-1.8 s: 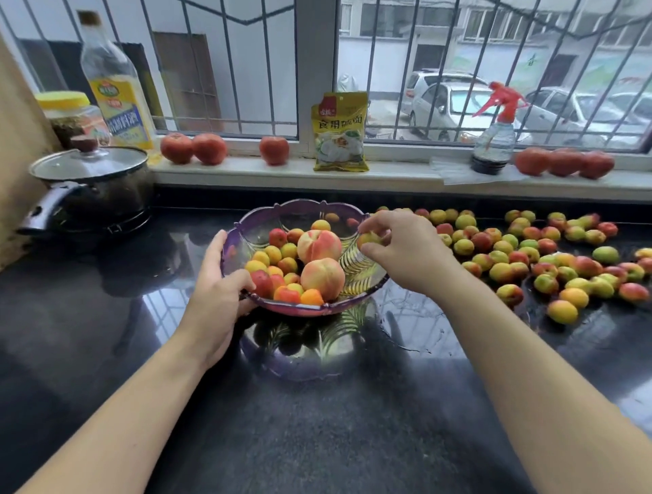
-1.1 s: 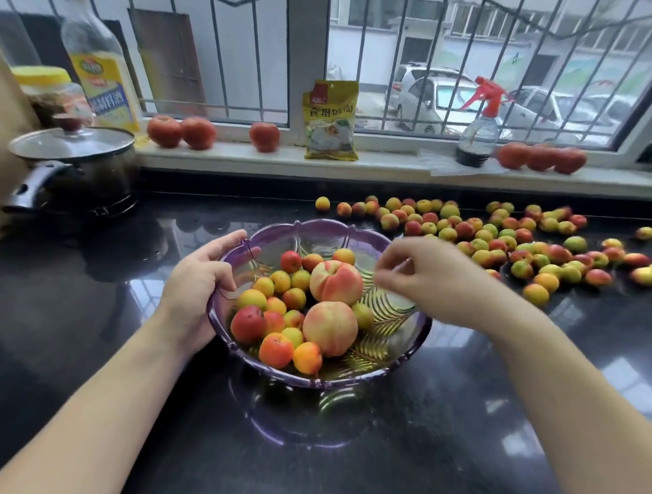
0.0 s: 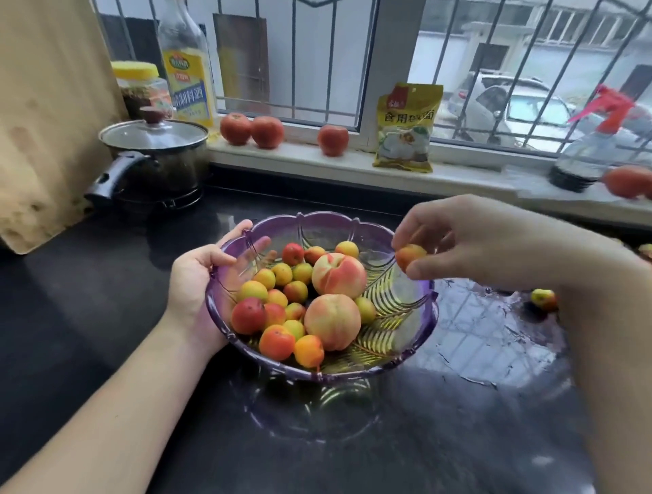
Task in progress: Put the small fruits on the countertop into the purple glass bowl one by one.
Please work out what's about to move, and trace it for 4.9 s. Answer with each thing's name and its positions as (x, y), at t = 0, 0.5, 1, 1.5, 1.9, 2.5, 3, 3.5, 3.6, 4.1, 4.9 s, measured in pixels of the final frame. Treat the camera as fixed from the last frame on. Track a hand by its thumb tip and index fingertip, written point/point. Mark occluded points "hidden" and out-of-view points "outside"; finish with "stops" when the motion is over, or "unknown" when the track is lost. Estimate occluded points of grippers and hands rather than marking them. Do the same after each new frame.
purple glass bowl: (321, 296) (320, 295) (319, 297) (320, 294) (325, 294) (338, 296) (340, 300) (342, 298) (343, 298) (340, 299) (346, 301)
small orange fruit: (411, 257) (384, 288) stops
small dark red fruit: hidden hidden hidden (416, 217) (394, 321) stops
small green fruit with red blush: hidden hidden hidden hidden (430, 230) (430, 230) (415, 245) (397, 263) (392, 259) (388, 267) (388, 267)
small red and yellow fruit: hidden hidden hidden hidden hidden hidden hidden hidden hidden (464, 239) (430, 189)
left hand: (231, 258)/(251, 227) (233, 259)/(252, 227) (235, 255)/(255, 224) (229, 258)/(253, 226) (239, 276)/(256, 238) (247, 284)/(267, 271) (241, 291)/(261, 265) (248, 290)/(264, 264) (247, 289)/(264, 266) (247, 286)/(267, 265) (252, 287)/(276, 258)
right hand: (399, 276)/(393, 255) (396, 262)/(388, 248) (404, 239)/(399, 207) (396, 229)/(403, 215) (379, 333)/(395, 328) (477, 288)/(463, 280) (413, 238)/(406, 223) (390, 269)/(387, 258) (385, 258)/(381, 246) (479, 250)/(465, 256) (428, 199)/(424, 193)

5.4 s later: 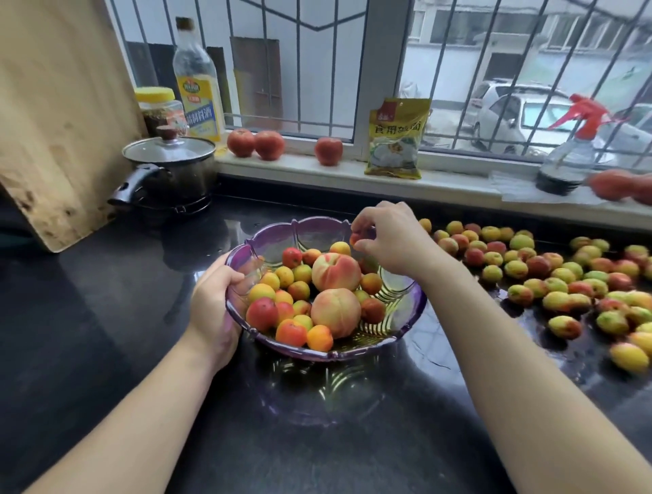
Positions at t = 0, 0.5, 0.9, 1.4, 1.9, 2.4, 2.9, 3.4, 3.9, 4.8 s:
small yellow-orange fruit: (425, 225) (425, 225) (416, 238) (401, 260) (387, 291) stops
green and red fruit: (447, 247) (447, 247) (447, 247) (447, 247) (447, 247) (441, 248) (415, 278) (375, 325) stops
right hand: (354, 242)/(351, 231) (470, 220)/(455, 219) (423, 241)/(418, 226) (389, 269)/(387, 253) (473, 220)/(459, 222) (439, 258)/(442, 234) (432, 264)/(442, 251) (368, 288)/(378, 289) (489, 254)/(487, 246) (447, 227)/(453, 218)

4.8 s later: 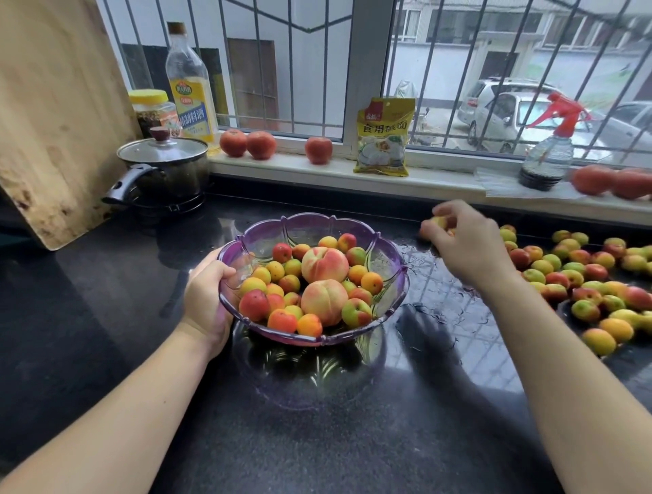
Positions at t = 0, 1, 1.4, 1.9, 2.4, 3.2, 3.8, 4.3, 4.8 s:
small yellow fruit with red blush: (440, 222) (375, 264) stops
small red and olive fruit: (426, 233) (426, 233) (426, 233) (426, 233) (426, 233) (322, 257) (302, 278) stops
right hand: (427, 221)/(434, 213) (469, 265)/(469, 254) (441, 260)/(437, 253) (372, 281)/(371, 271) (453, 244)/(448, 231) (317, 254)/(310, 245) (388, 211)/(374, 207) (430, 252)/(436, 224) (408, 217)/(403, 205)

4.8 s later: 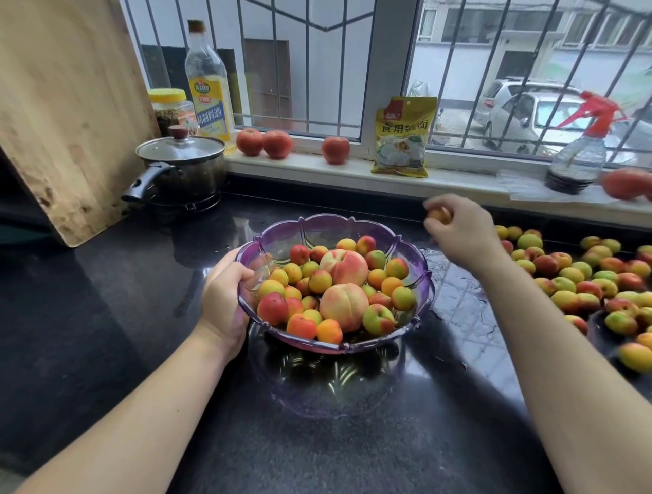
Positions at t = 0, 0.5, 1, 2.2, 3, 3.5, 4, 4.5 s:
purple glass bowl: (335, 283) (331, 286) (336, 283) (336, 284) (375, 269) stops
small orange-red fruit: (439, 215) (288, 255) (388, 254) stops
small yellow fruit: (462, 227) (462, 227) hidden (315, 235) (406, 227) stops
small green fruit: hidden hidden hidden hidden (508, 257) (507, 228) (443, 266) (443, 266)
left hand: (251, 271)/(271, 250) (251, 271)/(271, 252) (252, 270)/(271, 249) (252, 271)/(270, 249) (304, 271)/(310, 261) (306, 272)/(311, 261) (305, 272)/(314, 258) (304, 270)/(317, 255)
right hand: (430, 220)/(425, 207) (296, 257)/(282, 245) (420, 218)/(411, 215) (328, 229)/(319, 217) (508, 255)/(510, 247) (491, 227)/(501, 219) (437, 218)/(429, 211) (519, 299)/(512, 287)

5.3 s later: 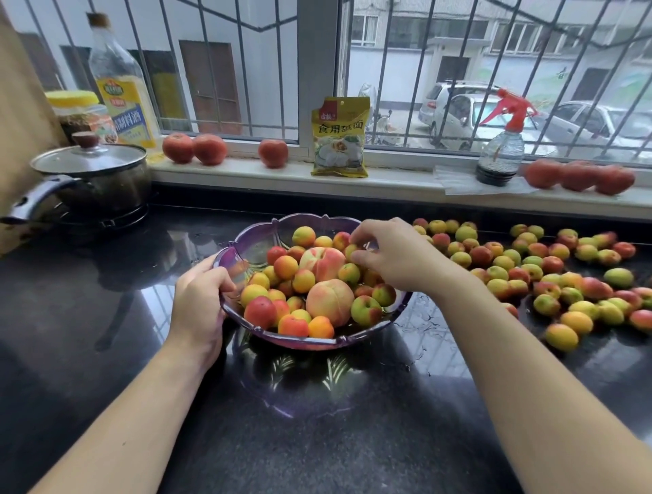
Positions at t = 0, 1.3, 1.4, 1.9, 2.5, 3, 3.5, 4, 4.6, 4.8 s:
purple glass bowl: (314, 281) (321, 288) (322, 288) (320, 288) (319, 287) (325, 296) (331, 304) (337, 303) (333, 291) (334, 291)
small olive fruit with red blush: (354, 252) (326, 251) stops
small pale yellow fruit: hidden hidden hidden (375, 236) (322, 231) stops
small greenish fruit: hidden hidden hidden hidden (454, 246) (453, 246) (303, 261) (290, 288) stops
left hand: (235, 288)/(250, 267) (236, 288)/(253, 270) (242, 287)/(252, 276) (238, 288)/(252, 276) (235, 286)/(254, 266) (221, 272)/(232, 272) (243, 283)/(255, 250) (237, 293)/(244, 248) (227, 268)/(239, 233) (232, 261)/(241, 236)
right hand: (351, 251)/(349, 239) (436, 269)/(423, 252) (448, 276)/(424, 256) (375, 230)/(371, 220) (463, 250)/(453, 237) (459, 258)/(461, 251) (310, 258)/(296, 240) (384, 225)/(364, 210) (416, 238)/(415, 220) (417, 236)/(423, 222)

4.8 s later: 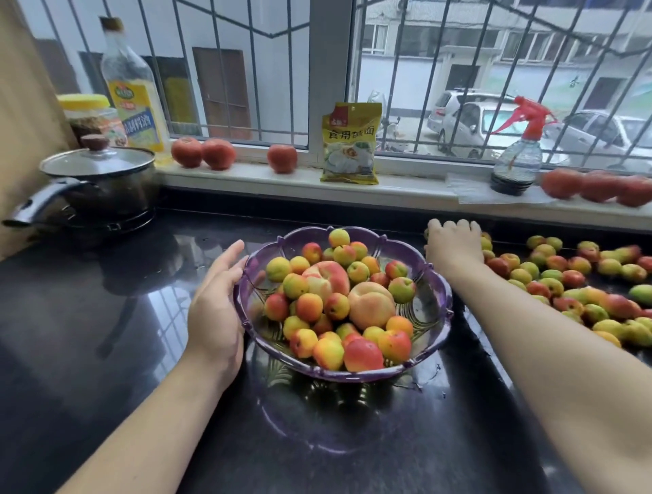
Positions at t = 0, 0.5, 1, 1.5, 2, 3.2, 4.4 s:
purple glass bowl: (343, 304) (343, 304) (343, 304) (354, 306) (361, 306) stops
small golden fruit: (427, 235) (365, 333) (401, 340) stops
small half green, half red fruit: hidden hidden hidden (481, 273) (373, 323) stops
small yellow fruit: hidden hidden hidden hidden hidden (524, 308) (409, 298)
left hand: (237, 269)/(248, 244) (246, 290)/(256, 255) (248, 291)/(254, 242) (270, 319)/(291, 255) (270, 291)/(293, 254) (290, 303)/(308, 264) (285, 300)/(294, 257)
right hand: (428, 246)/(435, 231) (357, 322)/(348, 304) (506, 325)/(507, 315) (479, 275)/(484, 261) (375, 319)/(374, 294) (513, 303)/(516, 292) (515, 309)/(526, 288)

